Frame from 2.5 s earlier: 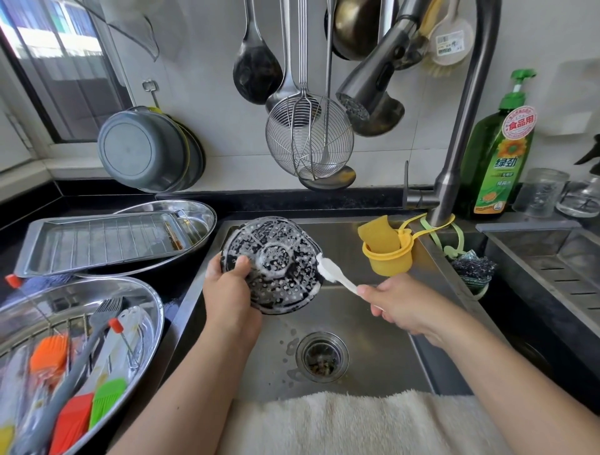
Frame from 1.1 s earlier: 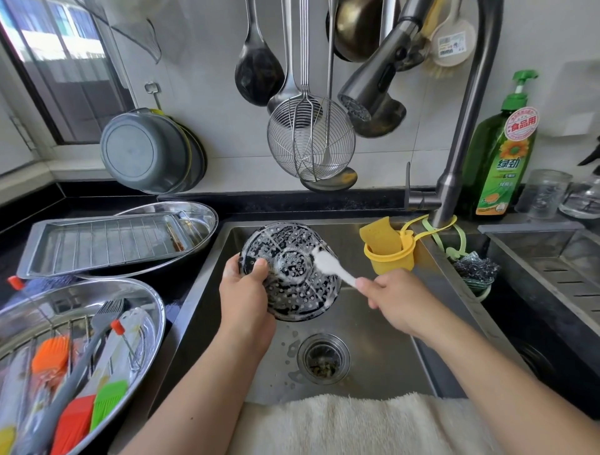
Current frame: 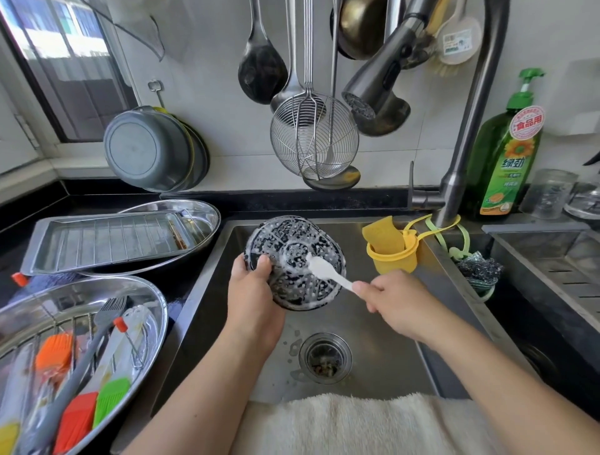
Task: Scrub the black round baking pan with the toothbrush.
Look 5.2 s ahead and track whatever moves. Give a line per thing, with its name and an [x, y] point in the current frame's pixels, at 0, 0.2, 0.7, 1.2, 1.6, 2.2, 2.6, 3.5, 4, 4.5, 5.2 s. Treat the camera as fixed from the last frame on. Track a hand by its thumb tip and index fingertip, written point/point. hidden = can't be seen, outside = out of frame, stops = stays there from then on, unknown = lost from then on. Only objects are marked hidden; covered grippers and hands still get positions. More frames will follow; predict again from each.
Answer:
black round perforated baking pan: [295, 263] [307, 265] [333, 286] [336, 298] [324, 286] [334, 298] [334, 294] [332, 288] [314, 267] [284, 266] [315, 278]
white toothbrush: [334, 276] [320, 281] [326, 277] [357, 255] [339, 268] [324, 264] [327, 261] [313, 288] [311, 307] [353, 269] [351, 265]
left hand: [269, 263]/[272, 246] [276, 263]/[286, 248] [314, 307]/[323, 263] [312, 306]/[323, 274] [303, 292]/[309, 262] [313, 295]/[325, 273] [311, 292]/[318, 267] [310, 310]/[326, 266] [284, 267]/[294, 252] [257, 275]/[258, 258] [285, 272]/[287, 258]
right hand: [351, 281]/[368, 313] [342, 285]/[363, 319] [346, 280]/[366, 312] [371, 261]/[385, 294] [360, 274]/[377, 308] [350, 272]/[362, 306] [350, 270]/[360, 305] [337, 288]/[358, 319] [332, 303]/[364, 329] [374, 272]/[390, 304] [371, 270]/[384, 304]

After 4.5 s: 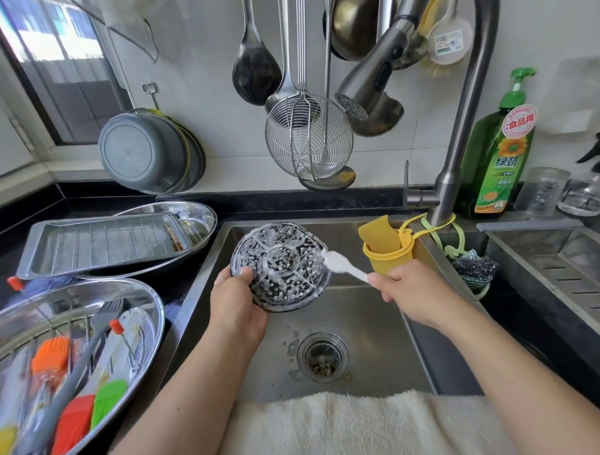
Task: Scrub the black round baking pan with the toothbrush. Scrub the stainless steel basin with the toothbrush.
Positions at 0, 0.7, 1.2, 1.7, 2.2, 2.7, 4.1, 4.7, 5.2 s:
black round perforated baking pan: [280, 266] [311, 277] [320, 305] [302, 314] [289, 341] stops
white toothbrush: [349, 268] [347, 264] [368, 247] [354, 257] [342, 271] [301, 269] [130, 300] [152, 272] [186, 236]
round wire rack with orange feet holding silicone brushes: [58, 372] [58, 372] [58, 372] [58, 372] [58, 372] [58, 372] [27, 391] outside outside
left hand: [253, 276]/[255, 258] [281, 273]/[284, 258] [308, 293]/[310, 293] [279, 315]/[293, 313] [280, 335]/[276, 331] [266, 332]/[267, 344] outside outside outside
right hand: [369, 271]/[386, 302] [367, 269]/[379, 302] [388, 254]/[393, 288] [372, 263]/[381, 295] [364, 273]/[376, 303] [331, 270]/[341, 299] [177, 312]/[178, 351] [192, 290]/[198, 328] [216, 258]/[221, 289]

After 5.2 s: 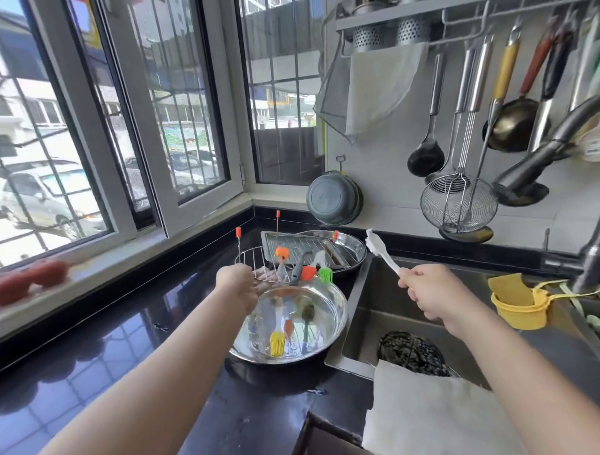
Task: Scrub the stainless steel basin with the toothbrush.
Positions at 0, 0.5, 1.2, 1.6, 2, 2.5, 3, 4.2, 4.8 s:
white toothbrush: [385, 255] [372, 258] [378, 262] [390, 264] [379, 274] [388, 277] [461, 257] [439, 302] [443, 282]
round stainless steel basin: [286, 319] [286, 319] [286, 319] [286, 319] [286, 319] [284, 314] [389, 290] [461, 343] [460, 339]
round wire rack with orange feet holding silicone brushes: [284, 268] [312, 255] [324, 252] stops
yellow silicone brush: [277, 333] [277, 333] [271, 351] [318, 251] stops
left hand: [247, 281]/[249, 272] [281, 265]/[284, 265] [285, 334]/[280, 331] [323, 247]/[319, 245] [242, 299]/[239, 302] [228, 344]/[236, 337] [335, 284]/[342, 276] [411, 309]/[412, 303] [414, 308]/[414, 302]
right hand: [402, 270]/[401, 290] [390, 272]/[389, 290] [396, 275]/[394, 293] [409, 278]/[407, 296] [400, 287]/[398, 305] [412, 293]/[410, 313] [488, 273]/[485, 293] [454, 310]/[442, 309] [452, 281]/[448, 289]

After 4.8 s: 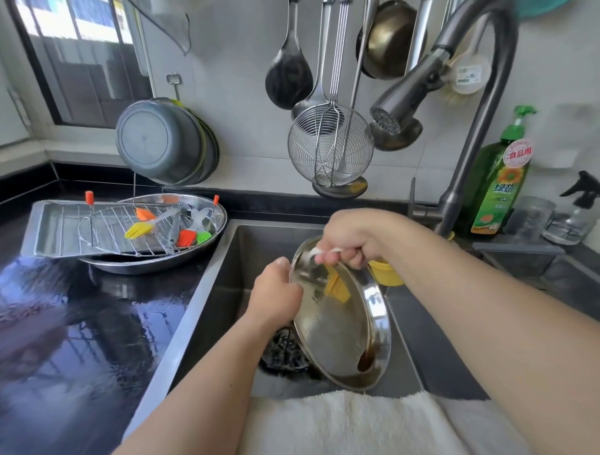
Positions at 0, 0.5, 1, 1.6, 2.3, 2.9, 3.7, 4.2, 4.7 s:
white toothbrush: [319, 251] [306, 270] [320, 245] [328, 277] [314, 268] [320, 270] [304, 307] [304, 296] [313, 348]
round stainless steel basin: [339, 314] [340, 318] [342, 317] [324, 310] [338, 310] [335, 312] [337, 312] [337, 312] [317, 298]
left hand: [286, 290]/[284, 283] [290, 293]/[288, 286] [286, 302]/[286, 285] [264, 291]/[266, 283] [282, 263]/[299, 266] [283, 263]/[298, 260] [283, 263]/[299, 262] [287, 260]/[303, 254] [272, 256]/[288, 253]
right hand: [329, 248]/[324, 260] [326, 267]/[319, 279] [339, 251]/[331, 261] [347, 284]/[355, 304] [333, 283]/[317, 268] [342, 283]/[323, 267] [317, 319]/[297, 305] [326, 305]/[305, 290] [340, 345]/[316, 343]

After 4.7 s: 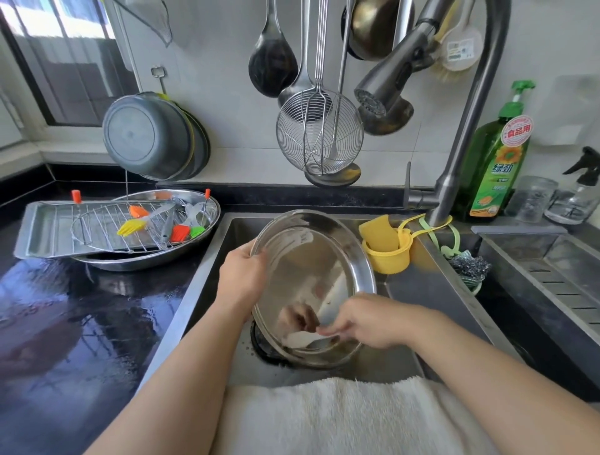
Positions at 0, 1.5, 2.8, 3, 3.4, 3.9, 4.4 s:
white toothbrush: [309, 337] [299, 286] [343, 264] [344, 246] [352, 249] [325, 253] [307, 264]
round stainless steel basin: [312, 287] [313, 282] [316, 288] [322, 286] [308, 267] [305, 272] [315, 291]
left hand: [265, 247]/[281, 243] [252, 250]/[267, 254] [267, 247]/[278, 223] [267, 247]/[279, 230] [252, 248]/[266, 230] [252, 248]/[263, 228] [263, 254]/[275, 229]
right hand: [336, 333]/[312, 332] [321, 298]/[300, 286] [354, 280]/[339, 267] [360, 262]/[345, 248] [366, 265]/[355, 251] [343, 267]/[329, 250] [331, 282]/[313, 265]

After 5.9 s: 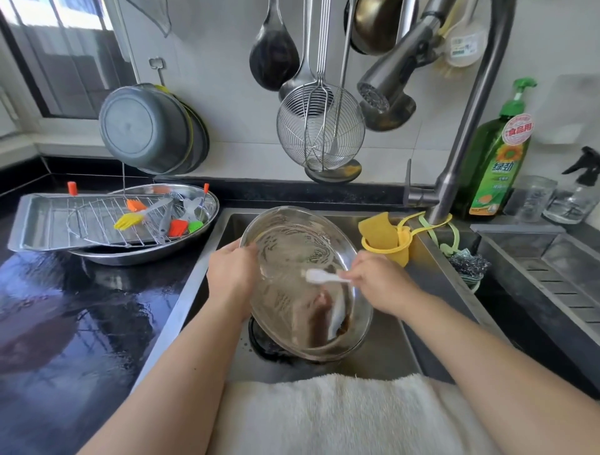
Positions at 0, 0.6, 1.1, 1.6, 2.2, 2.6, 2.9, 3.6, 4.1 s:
white toothbrush: [327, 278] [341, 261] [331, 278] [322, 299] [335, 289] [345, 301] [340, 309] [323, 325] [335, 281]
round stainless steel basin: [306, 283] [307, 277] [297, 273] [295, 273] [294, 267] [297, 266] [297, 266] [295, 265] [284, 253]
left hand: [256, 248]/[265, 256] [253, 243]/[265, 249] [248, 241]/[257, 243] [248, 240]/[259, 240] [245, 238]/[255, 236] [248, 236]/[256, 231] [252, 235]/[260, 221] [254, 233]/[259, 216] [231, 233]/[237, 229]
right hand: [347, 281]/[343, 284] [354, 271]/[343, 267] [350, 289]/[338, 288] [339, 310]/[329, 308] [352, 301]/[355, 315] [362, 308]/[357, 309] [361, 314]/[355, 319] [346, 328]/[344, 339] [349, 294]/[352, 306]

